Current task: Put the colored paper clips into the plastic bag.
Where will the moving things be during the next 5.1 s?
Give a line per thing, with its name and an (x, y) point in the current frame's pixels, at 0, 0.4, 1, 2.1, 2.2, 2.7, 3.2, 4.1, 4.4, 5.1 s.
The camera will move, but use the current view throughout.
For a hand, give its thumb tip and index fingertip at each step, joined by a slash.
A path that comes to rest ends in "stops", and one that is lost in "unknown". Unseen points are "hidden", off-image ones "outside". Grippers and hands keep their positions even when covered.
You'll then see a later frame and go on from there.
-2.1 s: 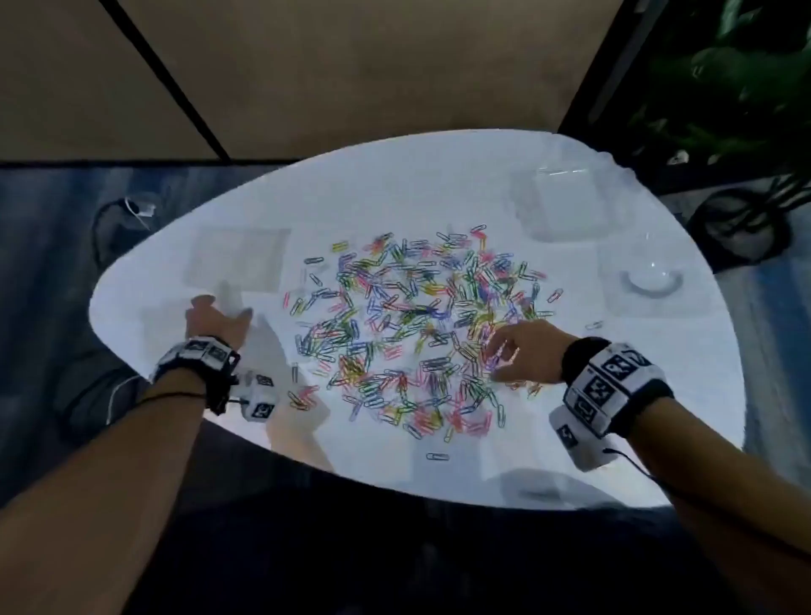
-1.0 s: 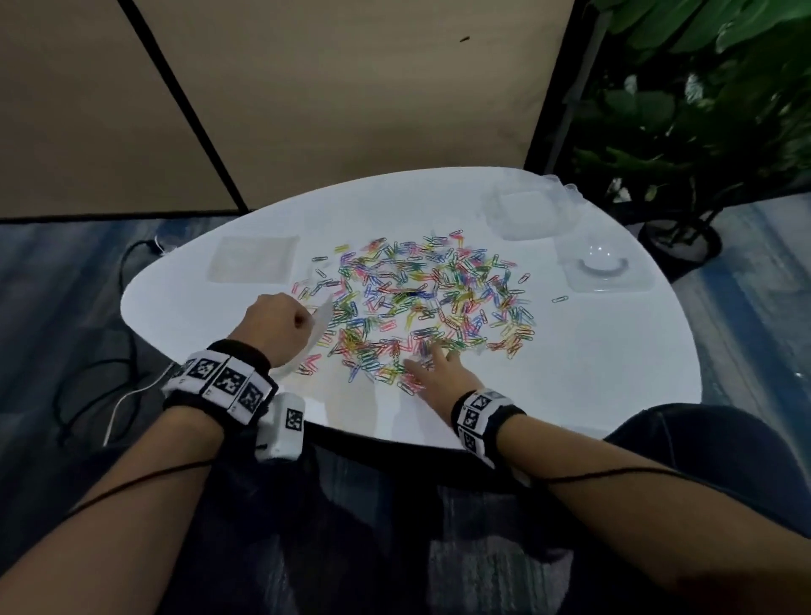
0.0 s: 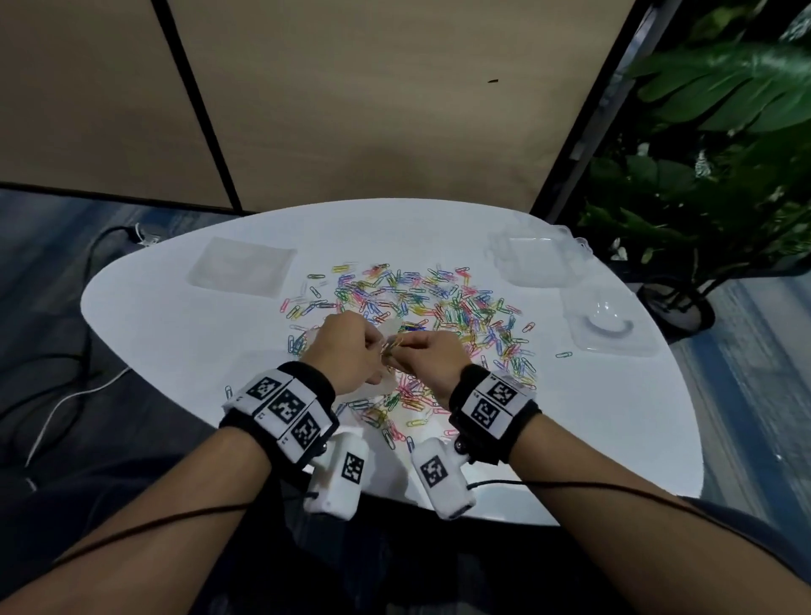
small translucent plastic bag: (378, 374) (385, 372) (390, 356) (402, 374) (400, 375) (396, 359) (384, 346) (375, 346) (379, 363) (287, 304)
colored paper clips: (390, 346) hidden hidden (411, 343) (409, 350) hidden hidden (398, 308) (391, 323) hidden
left hand: (375, 342)/(379, 359) (379, 345)/(386, 357) (384, 334)/(394, 337) (402, 346)/(410, 350) (400, 346)/(410, 345) (386, 328)/(393, 321) (370, 323)/(379, 314) (367, 320)/(374, 309) (375, 321)/(385, 315) (237, 282)/(248, 267)
right hand: (396, 358)/(389, 352) (398, 372)/(381, 365) (461, 435)/(478, 376) (419, 353)/(417, 352) (418, 358)/(416, 352) (430, 341)/(420, 337) (417, 423)/(414, 373) (409, 309)/(404, 303) (393, 327)/(392, 321) (337, 328)/(311, 339)

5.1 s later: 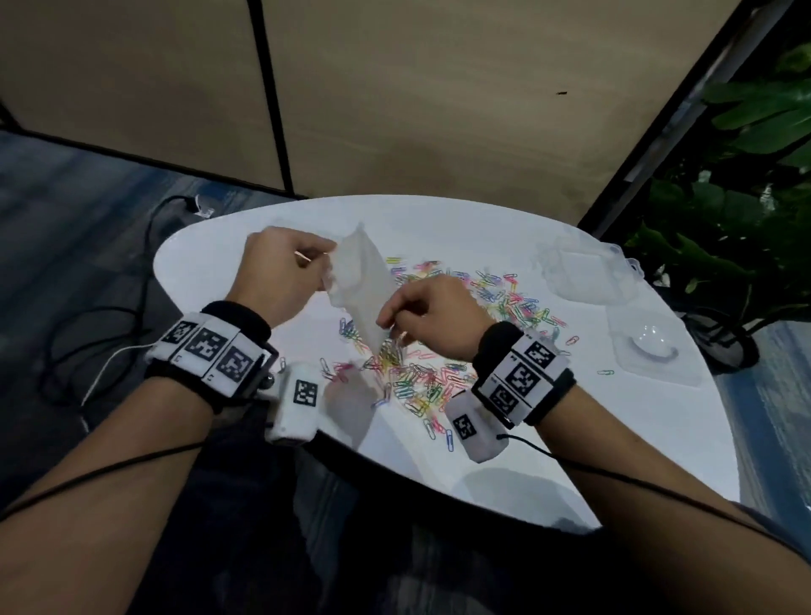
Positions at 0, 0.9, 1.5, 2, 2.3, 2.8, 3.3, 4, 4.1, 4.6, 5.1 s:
small translucent plastic bag: (362, 287) (293, 319) (323, 330) (315, 348) (316, 321) (325, 330) (343, 342) (356, 353) (350, 342) (346, 335) (354, 341)
colored paper clips: hidden hidden (353, 290) (325, 315) (343, 314) (372, 313) (399, 312) hidden hidden hidden hidden
left hand: (319, 260)/(329, 248) (273, 295)/(287, 291) (311, 311)/(321, 321) (305, 306)/(323, 315) (293, 300)/(312, 305) (305, 315)/(326, 315) (328, 322)/(341, 328) (348, 320)/(365, 327) (337, 309)/(352, 310) (326, 315)/(344, 320) (337, 324)/(352, 323)
right hand: (407, 315)/(383, 322) (384, 379)/(372, 375) (357, 293)/(357, 288) (336, 322)/(321, 321) (362, 375)/(345, 357) (421, 400)/(404, 384) (405, 313)/(405, 307) (374, 338)/(352, 333) (384, 322)/(361, 314) (436, 412)/(401, 376) (430, 368)/(429, 370)

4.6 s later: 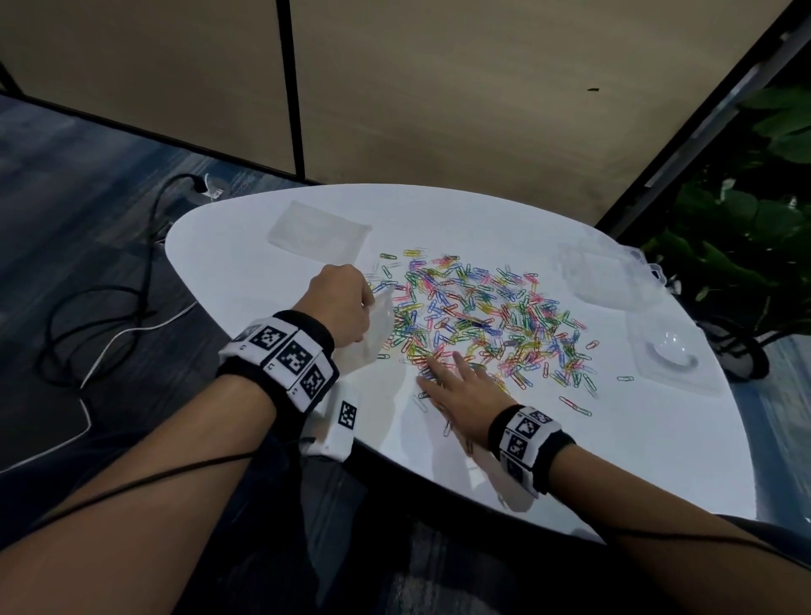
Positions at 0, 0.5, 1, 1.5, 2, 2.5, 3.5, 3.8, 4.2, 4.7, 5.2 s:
small translucent plastic bag: (373, 330) (380, 336) (398, 358) (396, 344) (381, 334) (374, 333) (385, 359) (383, 343) (380, 332) (392, 340) (403, 345)
colored paper clips: hidden hidden (413, 331) hidden hidden hidden (402, 326) hidden hidden hidden (441, 312)
left hand: (353, 307)/(370, 314) (363, 318)/(378, 316) (397, 324)/(406, 328) (389, 318)/(403, 317) (365, 312)/(379, 315) (354, 305)/(372, 310) (391, 323)/(407, 330) (373, 317)/(392, 314) (361, 315)/(379, 309) (375, 319)/(393, 321) (391, 323)/(404, 323)
right hand: (455, 412)/(420, 374) (451, 367)/(450, 369) (416, 327)/(413, 328) (424, 333)/(414, 325) (432, 431)/(447, 386) (434, 368)/(418, 356) (400, 344)/(393, 335) (422, 326)/(396, 322) (415, 420)/(385, 389) (478, 374)/(468, 367) (448, 311)/(442, 307)

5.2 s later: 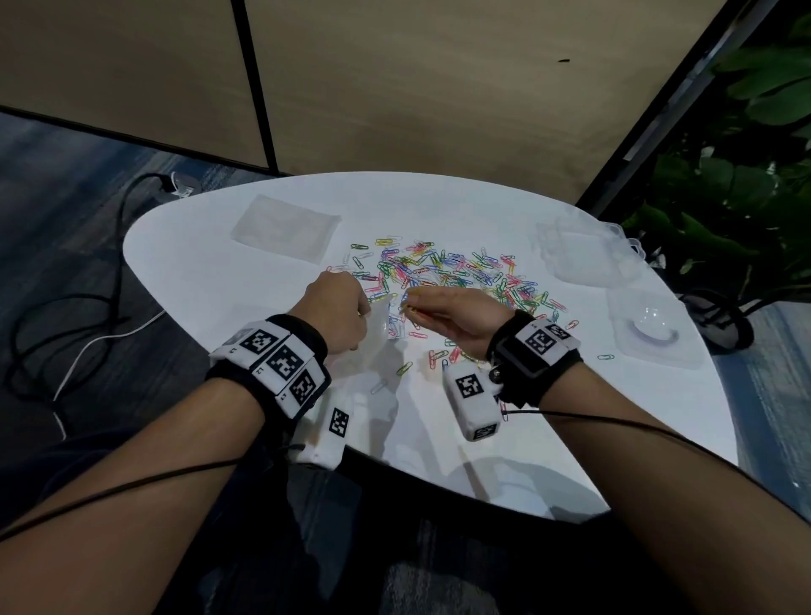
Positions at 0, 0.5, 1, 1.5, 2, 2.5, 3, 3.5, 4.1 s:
small translucent plastic bag: (369, 337) (355, 357) (354, 327) (367, 335) (377, 341) (383, 356) (378, 351) (382, 324) (403, 340)
colored paper clips: (407, 302) (370, 320) (395, 315) (418, 311) (441, 308) (394, 319) hidden hidden (472, 326)
left hand: (354, 316)/(369, 315) (360, 321)/(374, 321) (334, 310)/(352, 303) (346, 321)/(364, 311) (361, 317)/(379, 313) (389, 317)/(400, 320) (370, 311)/(386, 315) (361, 306)/(378, 302) (390, 322)/(399, 325)
right hand: (414, 300)/(408, 296) (366, 335)/(365, 333) (402, 341)/(377, 347) (455, 372)/(440, 357) (445, 307)/(445, 303) (392, 335)/(388, 340) (399, 328)/(382, 323) (464, 398)/(433, 350) (469, 327)/(468, 325)

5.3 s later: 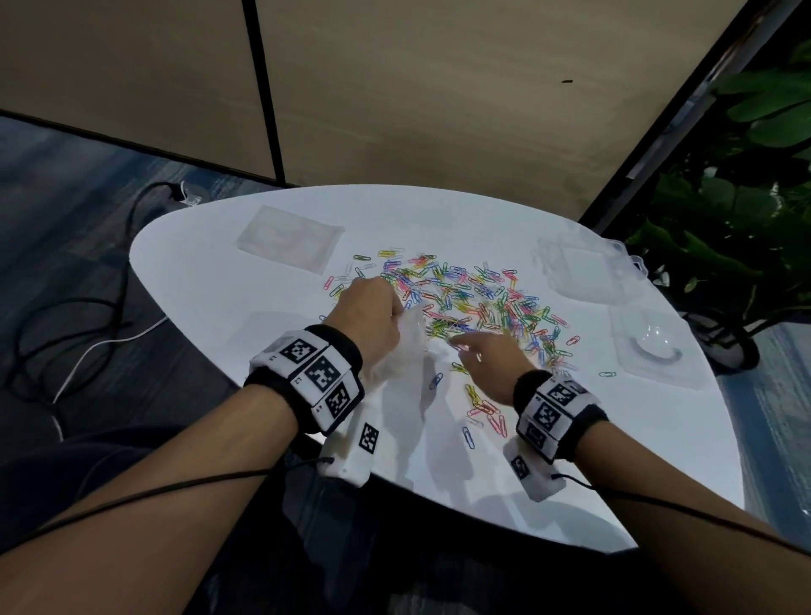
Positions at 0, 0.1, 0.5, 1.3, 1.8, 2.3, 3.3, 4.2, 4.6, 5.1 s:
small translucent plastic bag: (403, 344) (400, 345) (402, 347) (421, 358) (423, 380) (417, 353) (412, 359) (420, 355) (417, 353) (430, 353)
colored paper clips: hidden hidden hidden (474, 327) hidden hidden (484, 356) hidden hidden (516, 336)
left hand: (379, 324)/(400, 340) (380, 321)/(400, 328) (387, 323)/(404, 328) (408, 338)/(423, 345) (431, 343)/(443, 353) (398, 338)/(406, 339) (397, 332)/(415, 334) (406, 327)/(425, 324) (400, 329)/(422, 336) (414, 334)/(432, 346)
right hand: (465, 348)/(450, 339) (451, 386)/(440, 361) (478, 429)/(460, 393) (486, 333)/(481, 325) (446, 362)/(430, 366) (485, 455)/(509, 393) (494, 354)/(490, 356) (481, 334)/(454, 328) (502, 370)/(480, 337) (517, 341)/(514, 336)

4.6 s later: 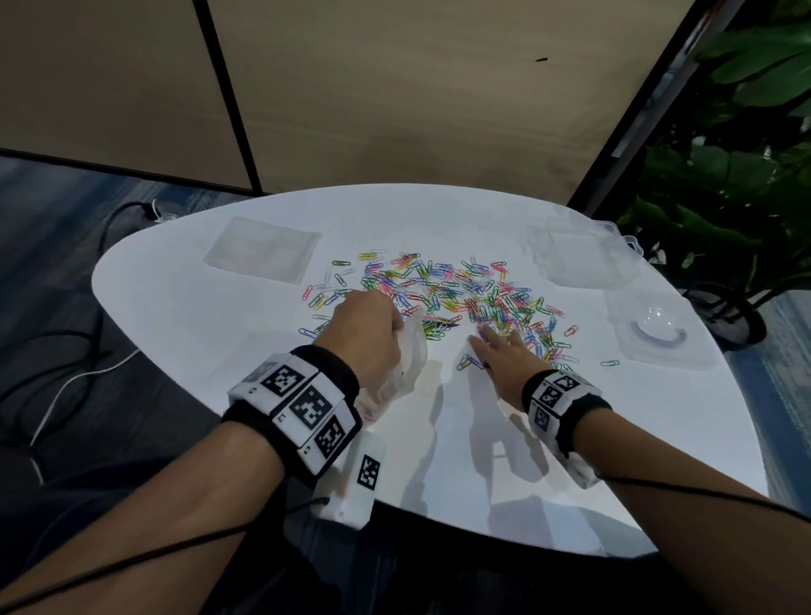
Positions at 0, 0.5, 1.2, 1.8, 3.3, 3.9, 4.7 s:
small translucent plastic bag: (400, 363) (415, 361) (429, 386) (419, 358) (428, 387) (424, 370) (415, 367)
colored paper clips: hidden (509, 333) (442, 345) hidden (446, 343) hidden hidden
left hand: (379, 338)/(404, 343) (396, 342)/(416, 354) (434, 338)/(444, 339) (407, 326)/(418, 320) (432, 332)/(445, 335) (412, 323)/(427, 321) (400, 330)/(416, 330)
right hand: (498, 369)/(472, 337) (510, 338)/(507, 333) (442, 358)/(433, 350) (489, 351)/(479, 330) (447, 337)/(453, 337) (470, 336)/(441, 342) (531, 377)/(514, 338)

